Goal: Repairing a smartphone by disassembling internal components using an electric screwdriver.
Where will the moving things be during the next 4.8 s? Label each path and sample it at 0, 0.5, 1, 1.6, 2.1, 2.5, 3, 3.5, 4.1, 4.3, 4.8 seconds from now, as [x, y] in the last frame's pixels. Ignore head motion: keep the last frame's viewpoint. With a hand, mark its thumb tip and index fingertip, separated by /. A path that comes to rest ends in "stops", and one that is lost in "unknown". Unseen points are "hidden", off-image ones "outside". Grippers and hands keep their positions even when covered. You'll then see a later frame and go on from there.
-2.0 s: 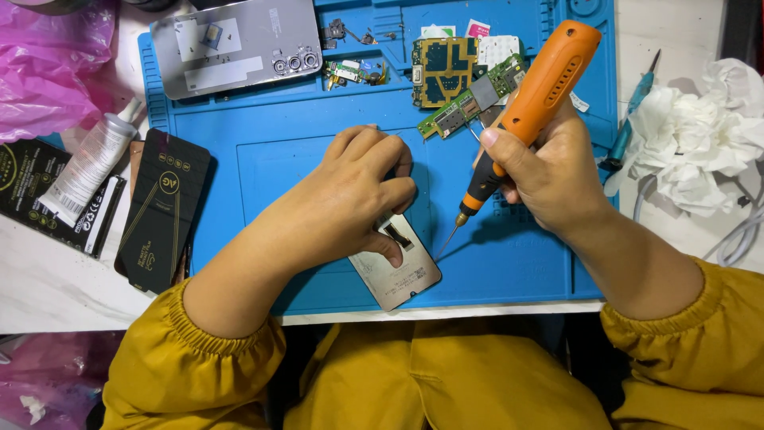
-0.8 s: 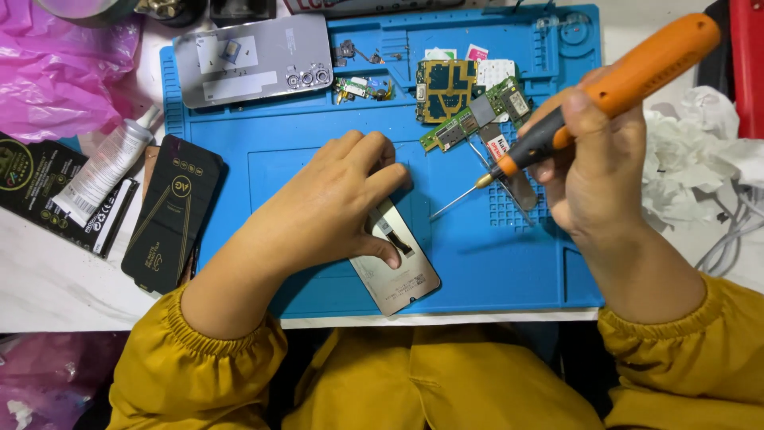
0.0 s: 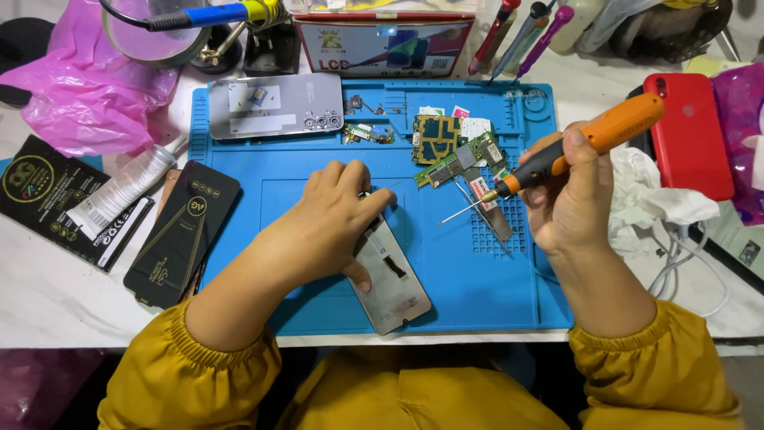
orange and black electric screwdriver: [561, 153] [554, 154] [542, 158] [541, 180] [539, 183] [537, 184] [530, 187] [532, 187] [546, 174] stops
phone display panel with metal back: [382, 269] [389, 276] [386, 278] [398, 271] [399, 270] [399, 270] [399, 273] stops
left hand: [362, 295]/[382, 204] [396, 289]/[393, 221] [413, 265]/[400, 218] [410, 283]/[400, 222] [413, 281]/[399, 224] [411, 281]/[400, 224] [413, 284]/[402, 227] [411, 288]/[403, 229] [411, 288]/[403, 229] [412, 287]/[403, 227] [411, 293]/[414, 208]
right hand: [570, 131]/[565, 141] [559, 135]/[564, 137] [536, 143]/[549, 140] [529, 166]/[548, 154] [525, 172]/[546, 158] [524, 172]/[543, 158] [513, 177]/[533, 162] [521, 174]/[536, 159] [536, 163]/[553, 159] stops

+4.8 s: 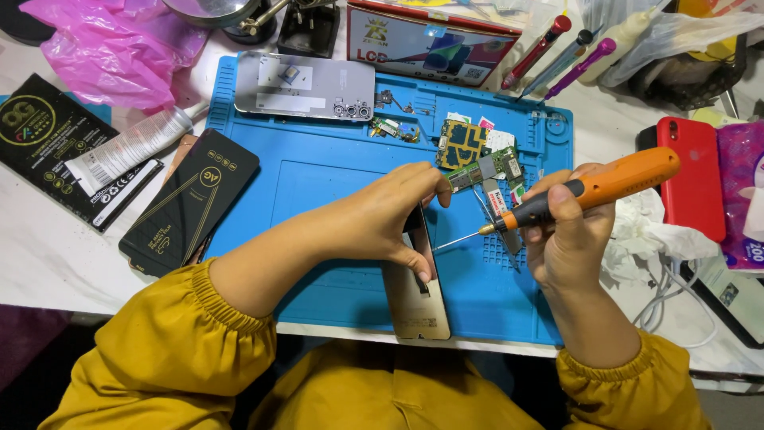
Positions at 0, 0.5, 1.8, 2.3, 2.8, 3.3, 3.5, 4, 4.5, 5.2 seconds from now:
orange and black electric screwdriver: [567, 195] [564, 197] [574, 322] [545, 332] [543, 327] [547, 325] [550, 328] [550, 328] [547, 328] [543, 325]
phone display panel with metal back: [414, 275] [412, 276] [461, 208] stops
left hand: [430, 294]/[442, 210] [428, 294]/[444, 208] [435, 204]/[434, 197] [435, 216]/[437, 204] stops
right hand: [559, 183]/[577, 181] [555, 184]/[574, 180] [553, 317]/[600, 307] [519, 327]/[563, 322] [515, 311]/[557, 308] [518, 311]/[562, 306] [521, 313]/[564, 307] [520, 313]/[564, 307] [518, 315]/[559, 305] [512, 313]/[555, 303]

